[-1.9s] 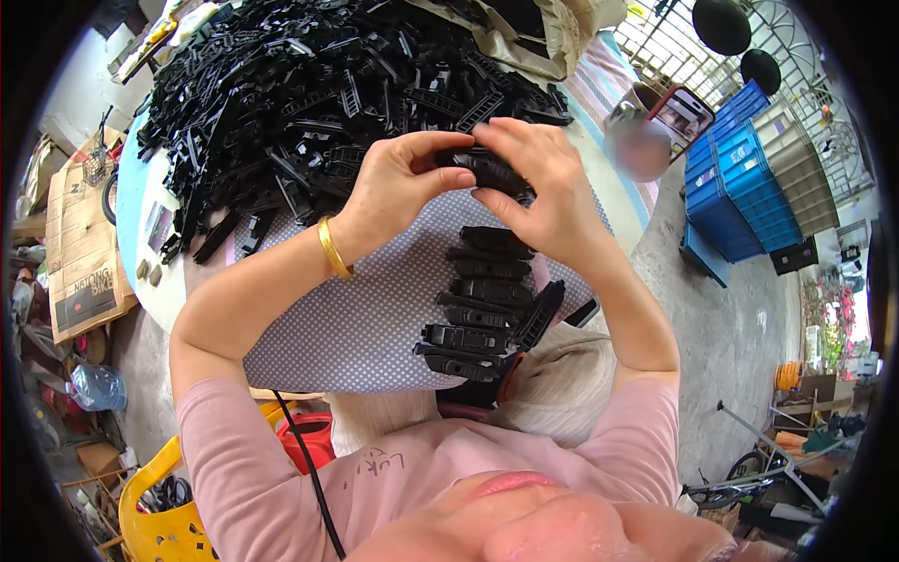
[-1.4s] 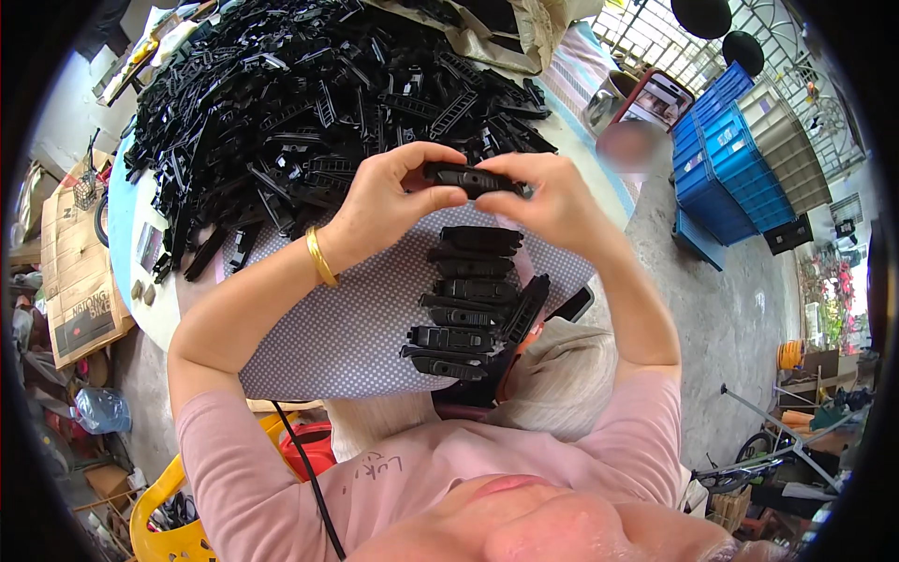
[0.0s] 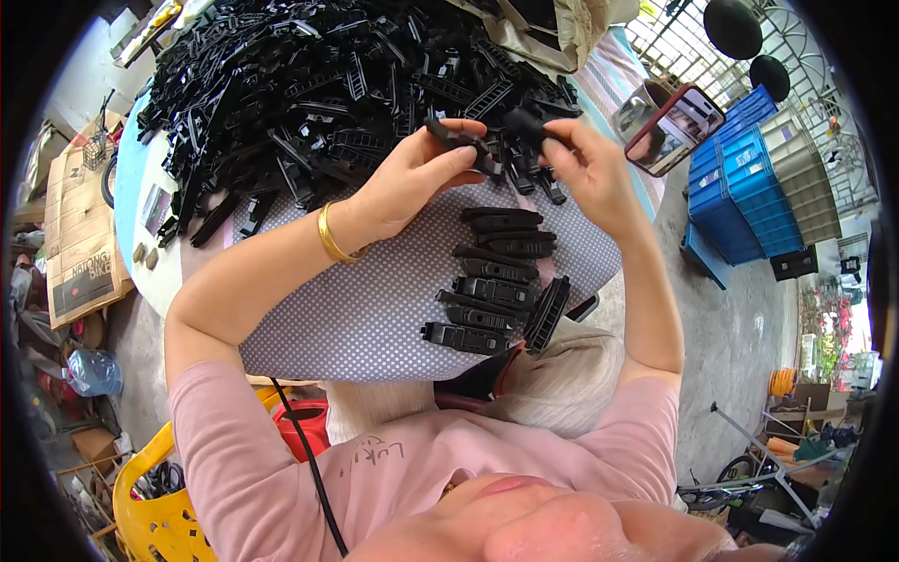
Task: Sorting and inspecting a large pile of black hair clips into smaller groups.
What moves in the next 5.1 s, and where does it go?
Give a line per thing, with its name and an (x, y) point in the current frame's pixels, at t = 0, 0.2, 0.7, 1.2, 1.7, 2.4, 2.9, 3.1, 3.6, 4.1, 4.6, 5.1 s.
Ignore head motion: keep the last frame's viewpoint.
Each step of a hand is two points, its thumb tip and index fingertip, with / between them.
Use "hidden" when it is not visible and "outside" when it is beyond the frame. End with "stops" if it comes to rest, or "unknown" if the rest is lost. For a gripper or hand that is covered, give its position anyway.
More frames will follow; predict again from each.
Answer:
black hair clip: (464, 143) (481, 135) (480, 166) (496, 180) (512, 214) (505, 236) stops
black hair clip: hidden hidden hidden hidden hidden (557, 112) (570, 112) (564, 124) (511, 149) (493, 152) (483, 159) (501, 179)
left hand: (470, 149)/(482, 129) (467, 143)/(486, 133) (483, 175)/(485, 143) (478, 198)/(494, 155) (495, 226)/(508, 193) (494, 227)/(502, 225) (486, 178)/(497, 156) (486, 188)/(497, 163) (460, 131)/(497, 145) (461, 157)/(479, 133) (475, 167)/(486, 138) (475, 193)/(488, 156)
right hand: (551, 145)/(546, 134) (515, 189)/(499, 166) (507, 185)/(502, 154) (510, 205)/(510, 161) (548, 109)/(540, 96) (546, 113)/(569, 102) (557, 125)/(574, 121) (558, 136)/(570, 121) (524, 162)/(515, 121) (509, 172)/(507, 134) (491, 174)/(490, 133) (506, 205)/(520, 163)

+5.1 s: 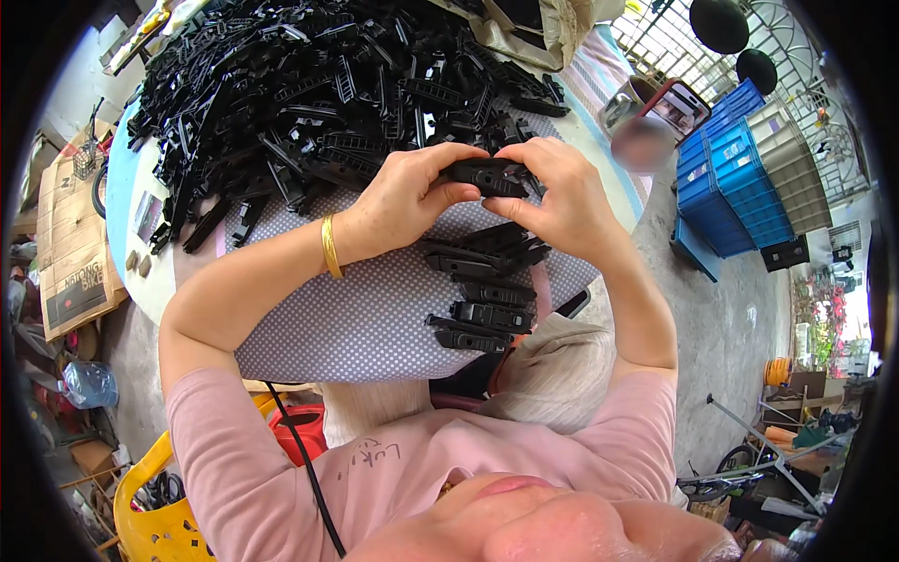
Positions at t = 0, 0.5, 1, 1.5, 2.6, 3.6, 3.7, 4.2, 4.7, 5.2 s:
black hair clip: (490, 177) (486, 206) (496, 228) stops
black hair clip: hidden hidden hidden (480, 151) (471, 135) (471, 149) (479, 147) (483, 164) (495, 212) (488, 214)
left hand: (464, 192)/(476, 155) (483, 218)/(485, 192) (483, 227)/(481, 225) (471, 200)/(500, 171) (458, 152)/(457, 122) (461, 158)/(460, 118) (457, 159)/(462, 115) (464, 183)/(473, 152) (483, 227)/(490, 209) (452, 167)/(446, 142)
right hand: (495, 203)/(508, 161) (523, 92)/(516, 78) (513, 41)/(517, 40) (504, 40)/(513, 29) (508, 112)/(509, 85) (474, 168)/(469, 127) (479, 169)/(482, 121) (499, 169)/(498, 145) (418, 6)/outside (452, 18)/outside

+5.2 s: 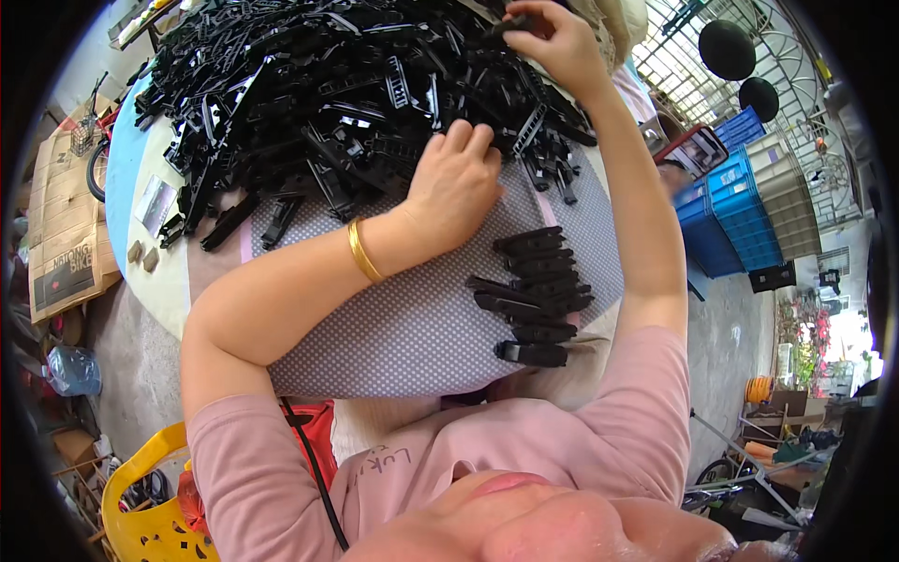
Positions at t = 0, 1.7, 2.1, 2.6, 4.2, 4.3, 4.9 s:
black hair clip: (517, 25) (487, 118) (515, 136) (518, 218) (502, 230) stops
black hair clip with ladder slots: hidden hidden hidden hidden (501, 102) (503, 101) (484, 130)
left hand: (493, 187)/(491, 162) (482, 137)/(482, 101) (492, 148)/(498, 116) (519, 229)/(515, 209) (458, 96)/(463, 78) (462, 93)/(464, 77) (467, 85)/(473, 107)
right hand: (510, 38)/(507, 10) (511, 140)/(506, 106) (506, 162)/(506, 122) (489, 40)/(479, 27) (491, 128)/(488, 89) (490, 128)/(488, 89) (492, 140)/(486, 107)

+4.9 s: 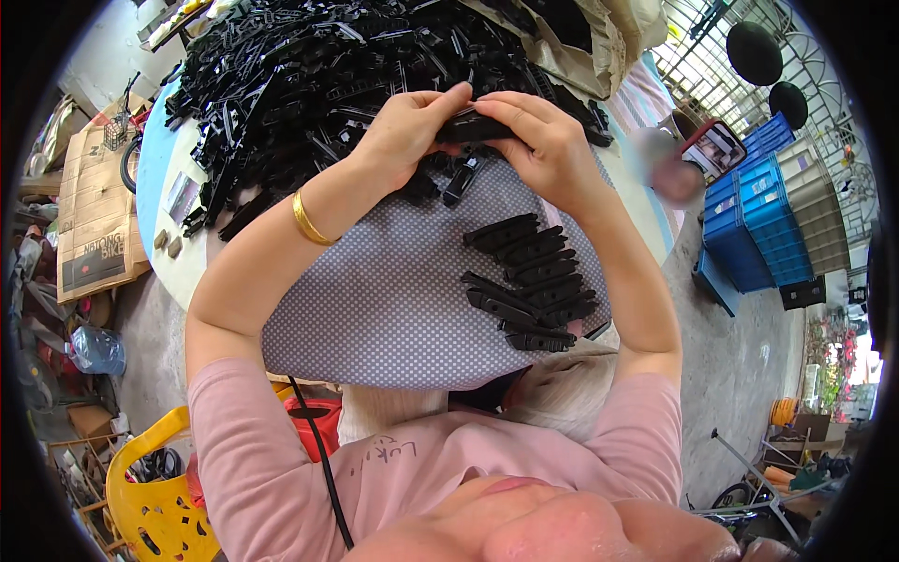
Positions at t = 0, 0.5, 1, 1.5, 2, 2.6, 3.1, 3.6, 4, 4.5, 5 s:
black hair clip with ladder slots: (475, 128) (497, 125) (497, 155) (494, 274) stops
black hair clip: hidden hidden hidden hidden hidden (532, 119) (544, 96) (512, 116) (548, 96) (494, 102) (494, 103)
left hand: (464, 86)/(474, 108) (483, 137)/(490, 107) (494, 177)/(499, 156) (452, 8)/outside (418, 18)/(437, 1) (501, 117)/(521, 67) (469, 183)/(460, 166) (490, 133)/(474, 108) (477, 120)/(473, 89) (481, 121)/(474, 90) (480, 114)/(477, 88)
right hand: (492, 140)/(481, 106) (498, 149)/(499, 96) (522, 156)/(512, 140) (504, 121)/(505, 109) (550, 91)/(548, 85) (510, 132)/(504, 96) (529, 101)/(542, 76) (500, 122)/(512, 84) (515, 107)/(523, 78) (515, 104)/(507, 94) (496, 116)/(503, 110)

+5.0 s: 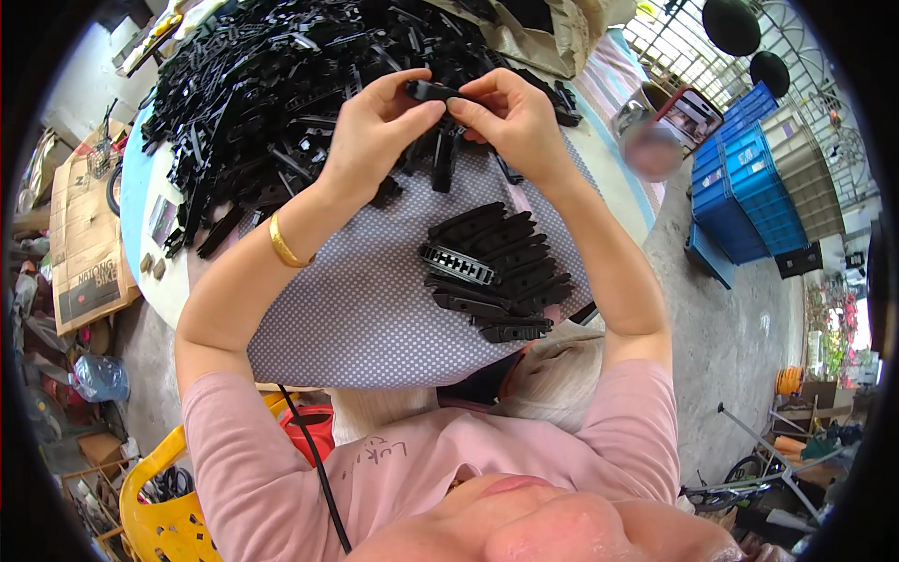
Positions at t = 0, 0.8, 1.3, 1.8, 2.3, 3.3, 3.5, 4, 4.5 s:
black hair clip: (437, 93) (450, 94) (479, 244) stops
black hair clip: hidden hidden hidden (454, 143) (452, 140) (442, 97) (445, 95) (441, 96) (460, 100)
left hand: (433, 106)/(429, 80) (435, 103)/(432, 81) (476, 228)/(485, 210) (442, 180)/(447, 149) (460, 164)/(457, 124) (414, 117)/(420, 81) (424, 113)/(418, 65) (439, 122)/(435, 74) (447, 103)/(450, 74)
right hand: (451, 106)/(459, 99) (448, 118)/(452, 106) (497, 81)/(499, 70) (510, 71)/(523, 55) (485, 42)/(497, 37) (510, 74)/(501, 67) (491, 89)/(481, 80) (460, 103)/(457, 93) (455, 135)/(463, 83)

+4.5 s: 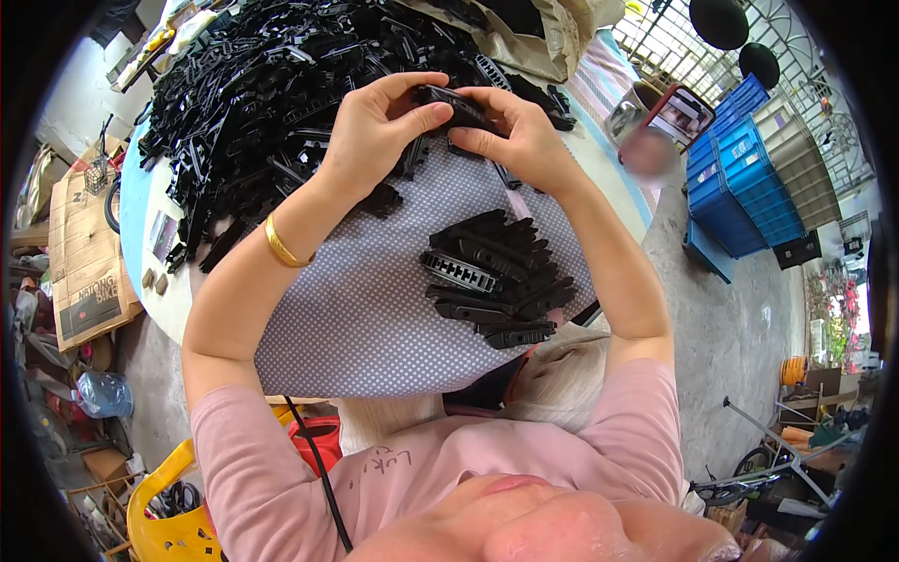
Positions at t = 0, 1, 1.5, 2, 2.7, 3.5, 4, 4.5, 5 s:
black hair clip: (457, 108) (477, 180) (470, 172) (470, 172) (470, 172) (470, 172) (470, 172) (470, 172) hidden
black hair clip: hidden hidden hidden (505, 76) (446, 105) (439, 101) (444, 110) (456, 119) (497, 245)
left hand: (444, 112)/(445, 83) (460, 191)/(462, 163) (484, 186)/(486, 154) (471, 162)/(446, 148) (421, 89)/(428, 73) (407, 82)/(429, 80) (446, 126)/(441, 93) (440, 134)/(447, 103) (481, 266)/(509, 227)
right hand: (453, 143)/(459, 91) (487, 53)/(478, 39) (454, 28)/(463, 22) (495, 66)/(490, 68) (466, 100)/(452, 90) (460, 109)/(457, 95) (455, 120)/(459, 85) (461, 139)/(464, 100) (469, 165)/(461, 149)

